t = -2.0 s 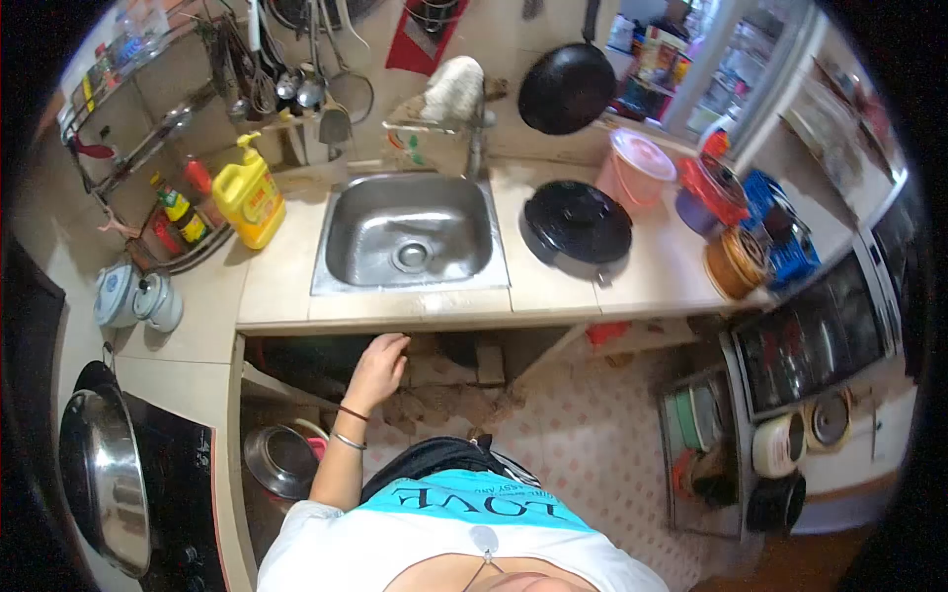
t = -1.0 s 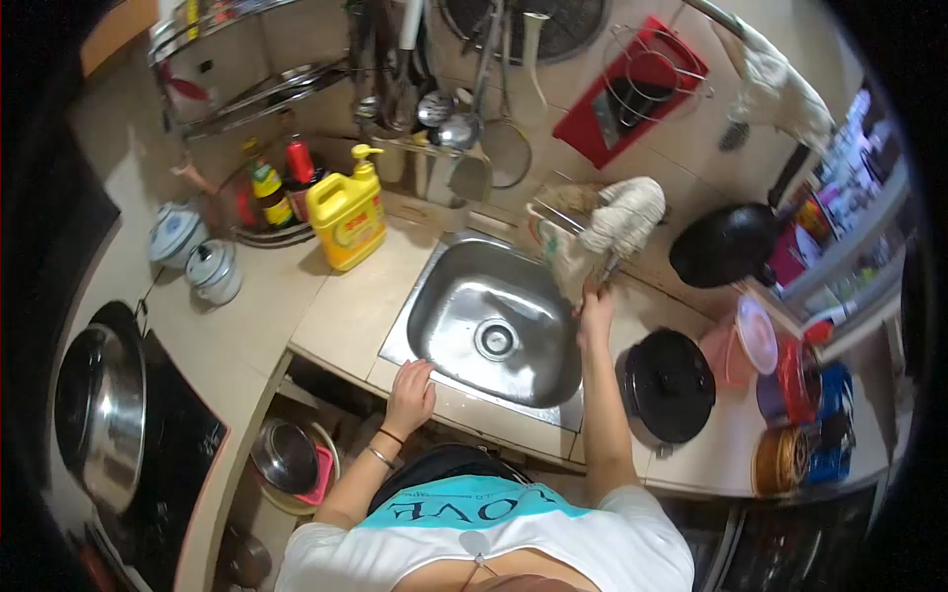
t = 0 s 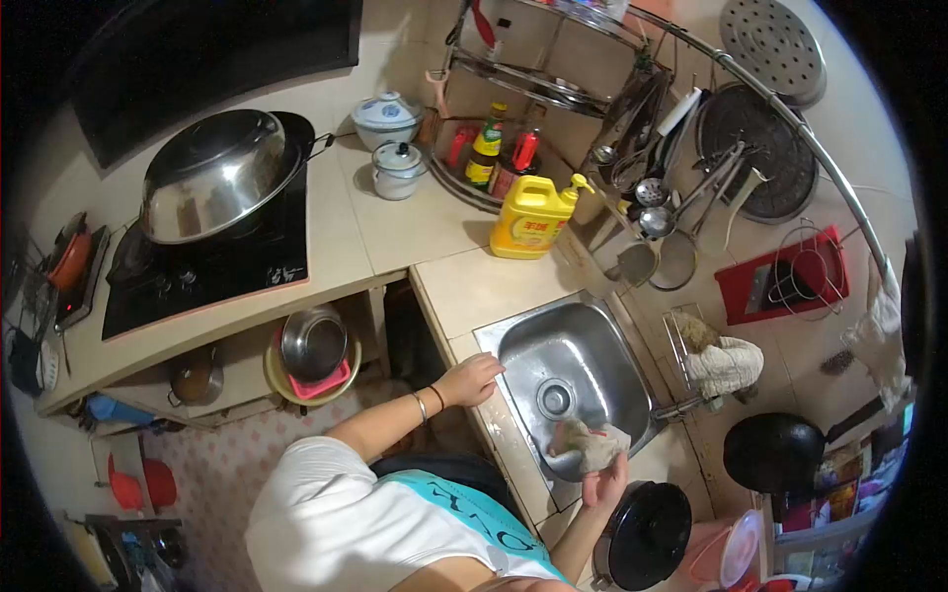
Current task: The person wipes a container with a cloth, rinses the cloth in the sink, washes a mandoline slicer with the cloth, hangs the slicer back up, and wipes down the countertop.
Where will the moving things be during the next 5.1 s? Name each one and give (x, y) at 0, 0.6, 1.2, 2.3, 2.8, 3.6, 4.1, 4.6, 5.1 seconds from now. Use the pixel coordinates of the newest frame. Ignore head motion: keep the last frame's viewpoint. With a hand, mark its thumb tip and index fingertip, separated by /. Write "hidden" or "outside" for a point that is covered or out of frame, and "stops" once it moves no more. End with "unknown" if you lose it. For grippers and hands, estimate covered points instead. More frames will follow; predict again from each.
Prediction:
beige dishcloth with red and green print: (590, 444) (562, 451) (515, 382) (517, 333) (545, 360) (516, 351) (548, 302) (526, 329) (532, 314)
small white ceramic jar: (397, 176) (397, 176) (397, 176) (398, 160) (425, 182) (502, 318) (498, 317) (500, 313) (492, 316)
small glass lid with black knob: (397, 157) (397, 157) (407, 161) (399, 244) stops
left hand: (493, 383)/(502, 371) (495, 373)/(501, 361) (411, 154)/(402, 144) (408, 177)/(409, 163) (420, 196)/(425, 188) (495, 346)/(505, 337) (502, 346)/(505, 337) (503, 342)/(504, 334) (479, 337)/(475, 326)
right hand: (620, 451)/(611, 432) (562, 459)/(569, 445) (540, 415)/(529, 408) (552, 383)/(543, 379) (566, 400)/(556, 398) (510, 351)/(518, 349) (539, 312)/(541, 318) (518, 338)/(521, 339) (529, 301)/(527, 303)

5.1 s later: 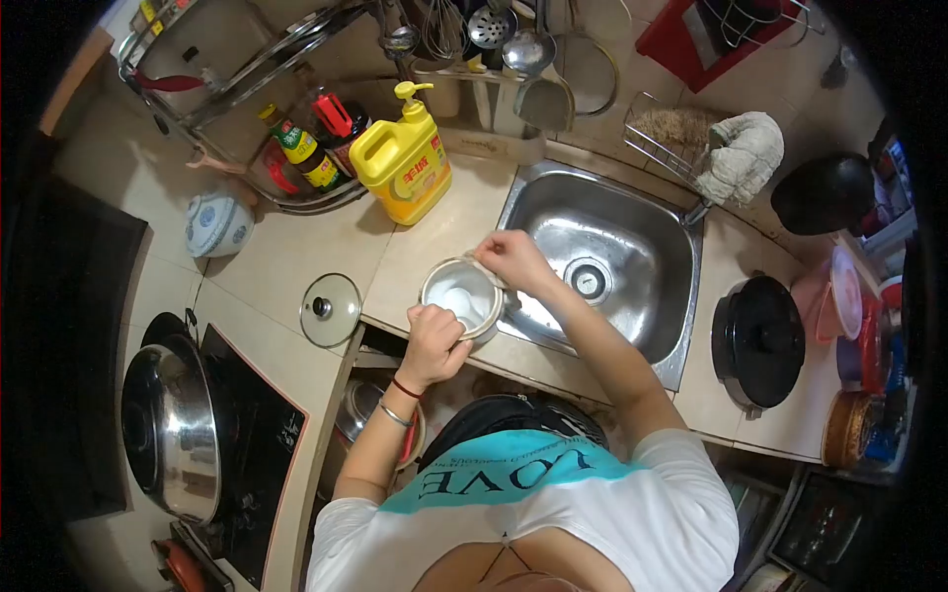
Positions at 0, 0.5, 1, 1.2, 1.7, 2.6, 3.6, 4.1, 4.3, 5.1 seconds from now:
beige dishcloth with red and green print: (495, 278) (486, 271) (486, 313) (484, 310) (454, 268) (484, 298) (475, 286) (471, 272) (466, 264) (532, 289)
small white ceramic jar: (462, 297) (463, 301) (445, 308) (445, 310) (444, 311) (437, 308) (444, 310) (438, 301) (436, 302) (431, 292)
left hand: (470, 345)/(457, 341) (463, 343)/(442, 342) (431, 318)/(403, 288) (427, 324)/(406, 288) (419, 319)/(409, 283) (413, 302)/(423, 266) (417, 331)/(384, 313) (412, 321)/(393, 287) (405, 317)/(392, 282) (401, 302)/(376, 280)
right hand: (479, 256)/(479, 256) (468, 255)/(474, 258) (483, 296)/(488, 293) (482, 301)/(488, 296) (453, 263)/(459, 264) (442, 259)/(446, 263) (460, 270)/(460, 270) (431, 256)/(433, 259) (400, 266)/(404, 266) (539, 251)/(525, 254)

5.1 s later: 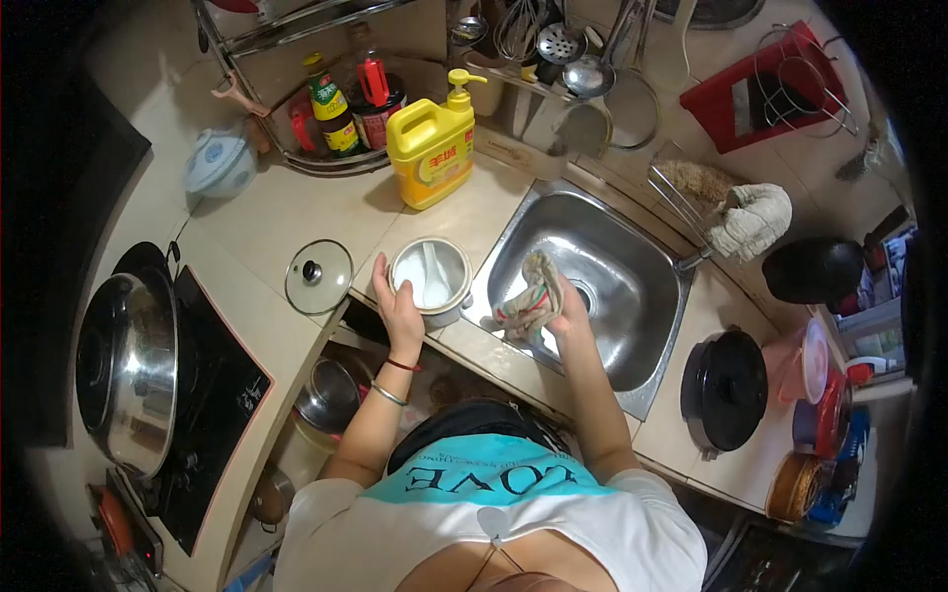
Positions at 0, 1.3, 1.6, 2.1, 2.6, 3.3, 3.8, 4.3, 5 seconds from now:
beige dishcloth with red and green print: (532, 297) (483, 297) (479, 294) (486, 295) (478, 284) (477, 273) (476, 278) (488, 270) (495, 292)
small white ceramic jar: (431, 280) (432, 271) (433, 269) (437, 271) (436, 266) (439, 264) (442, 262) (452, 269) (461, 258)
left hand: (404, 282)/(382, 256) (440, 308)/(398, 238) (441, 308)/(401, 236) (441, 307)/(399, 234) (445, 300)/(394, 239) unknown
right hand: (546, 263)/(532, 263) (473, 268)/(472, 263) (471, 274)/(474, 272) (485, 263)/(480, 268) (476, 257)/(471, 262) (475, 272)/(475, 259) (479, 270)/(475, 266) (492, 260)/(488, 254) (493, 271)/(493, 266)

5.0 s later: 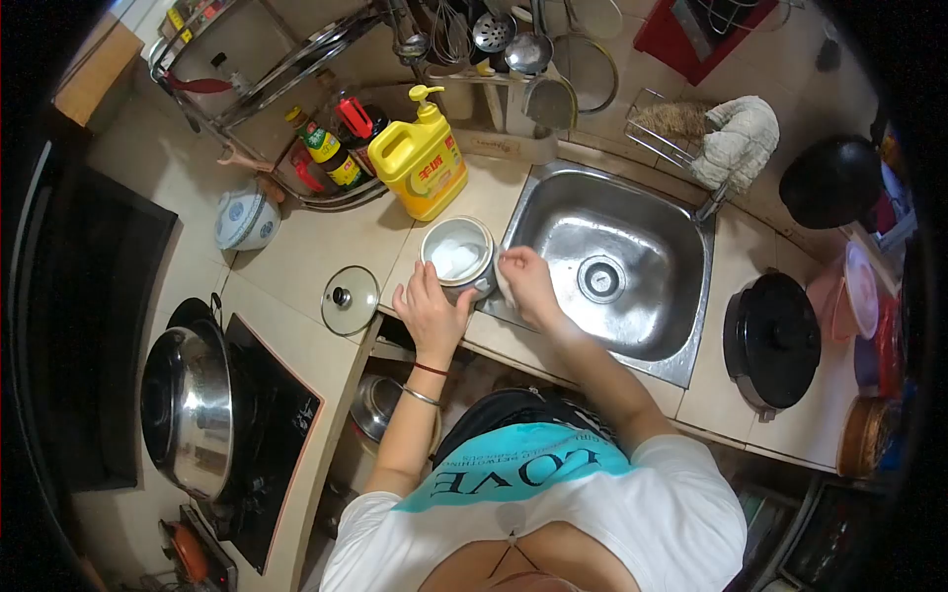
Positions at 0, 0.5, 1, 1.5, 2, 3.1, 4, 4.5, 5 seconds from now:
beige dishcloth with red and green print: (505, 281) (491, 279) (507, 280) (493, 277) (492, 281) (487, 281) (491, 278) (496, 285) (486, 265)
left hand: (470, 294)/(430, 264) (474, 285)/(436, 263) (475, 282)/(436, 263) (475, 284)/(437, 262) (472, 287)/(438, 264) (473, 284)/(438, 264) (474, 283)/(438, 263) (464, 290)/(438, 264) (414, 269)/(417, 236)
right hand: (497, 262)/(499, 257) (487, 261)/(493, 265) (497, 260)/(497, 265) (493, 268)/(493, 262) (496, 291)/(492, 284) (493, 265)/(489, 258) (497, 259)/(494, 256) (497, 269)/(499, 267) (480, 264)/(491, 254)

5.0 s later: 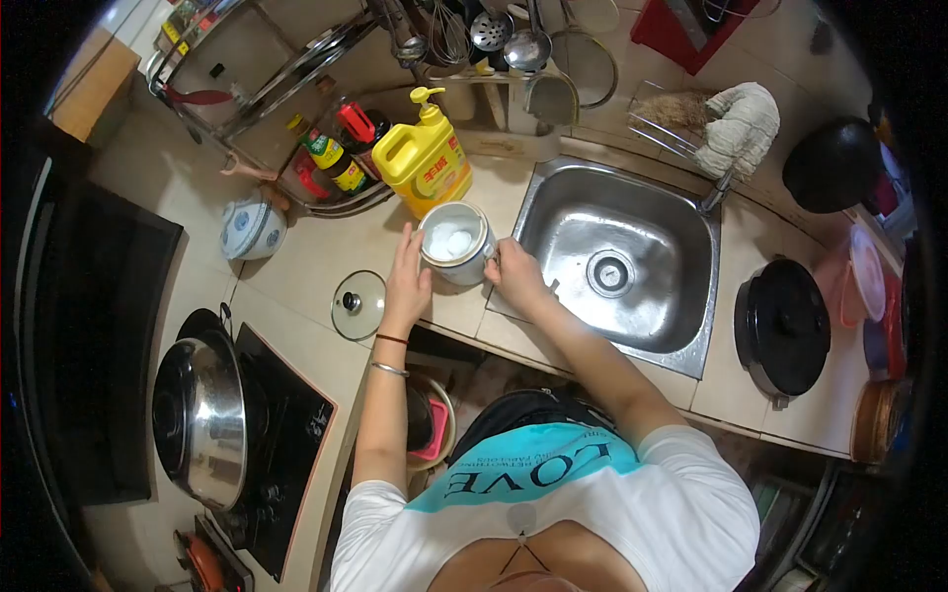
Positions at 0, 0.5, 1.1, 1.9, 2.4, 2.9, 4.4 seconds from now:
beige dishcloth with red and green print: (495, 263) (492, 264) (517, 262) (494, 261) (484, 263) (484, 264) (487, 257)
small white ceramic jar: (458, 243) (446, 238) (444, 234) (414, 242) (396, 242) (319, 236) (309, 234)
small glass lid with black knob: (358, 305) (358, 305) (358, 305) (358, 305) (358, 305) (358, 305) (300, 222)
left hand: (424, 271)/(425, 237) (452, 267)/(434, 249) (450, 264)/(441, 249) (401, 268)/(394, 267) (376, 268)/(371, 266) (308, 255)/(305, 253) (283, 212)/(278, 216)
right hand: (489, 264)/(500, 253) (486, 240)/(489, 238) (484, 226)/(486, 225) (473, 267)/(477, 264) (474, 265)/(478, 265) (476, 264)/(481, 266) (480, 258)/(485, 259)

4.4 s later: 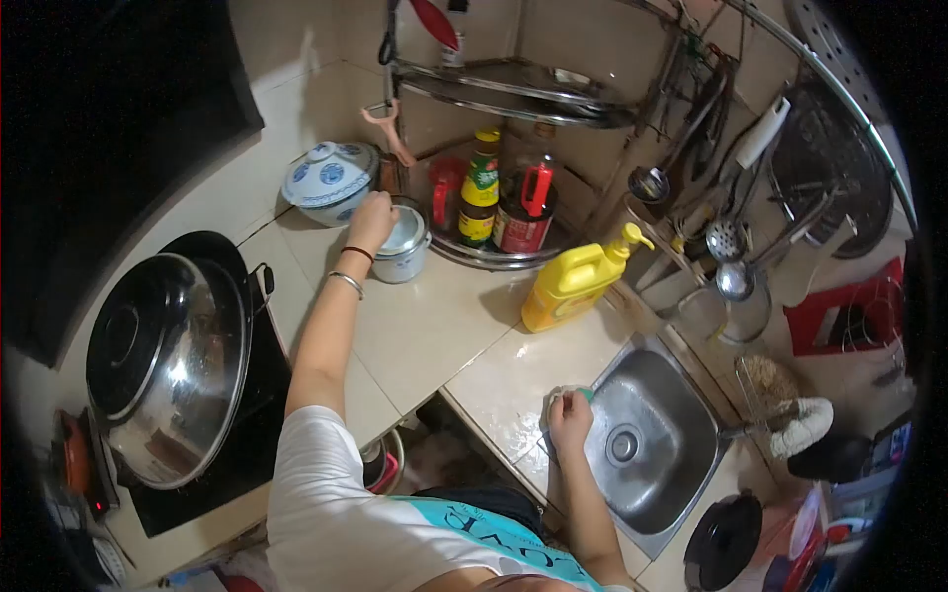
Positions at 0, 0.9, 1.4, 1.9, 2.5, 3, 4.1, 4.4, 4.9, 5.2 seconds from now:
beige dishcloth with red and green print: (567, 400) (651, 469) (681, 475) (659, 472) (646, 480) (659, 479) (659, 468) (662, 465) (649, 478) hidden
metal faucet handle: hidden hidden (750, 417) hidden hidden hidden hidden hidden (753, 436) hidden
left hand: (395, 209)/(385, 207) (656, 444)/(659, 448) (680, 456)/(685, 451) (672, 448)/(679, 450) (667, 434)/(667, 449) (686, 442)/(687, 451) (665, 436)/(684, 448) (666, 440)/(674, 451) (671, 461)/(670, 465) (680, 450)/(676, 466)
right hand: (561, 397)/(564, 400) (720, 449)/(718, 444) (742, 422)/(742, 417) (683, 448)/(670, 451) (669, 437)/(667, 445) (696, 431)/(688, 439) (664, 443)/(675, 437) (706, 447)/(718, 439) (740, 429)/(750, 424) (676, 451)/(659, 450)

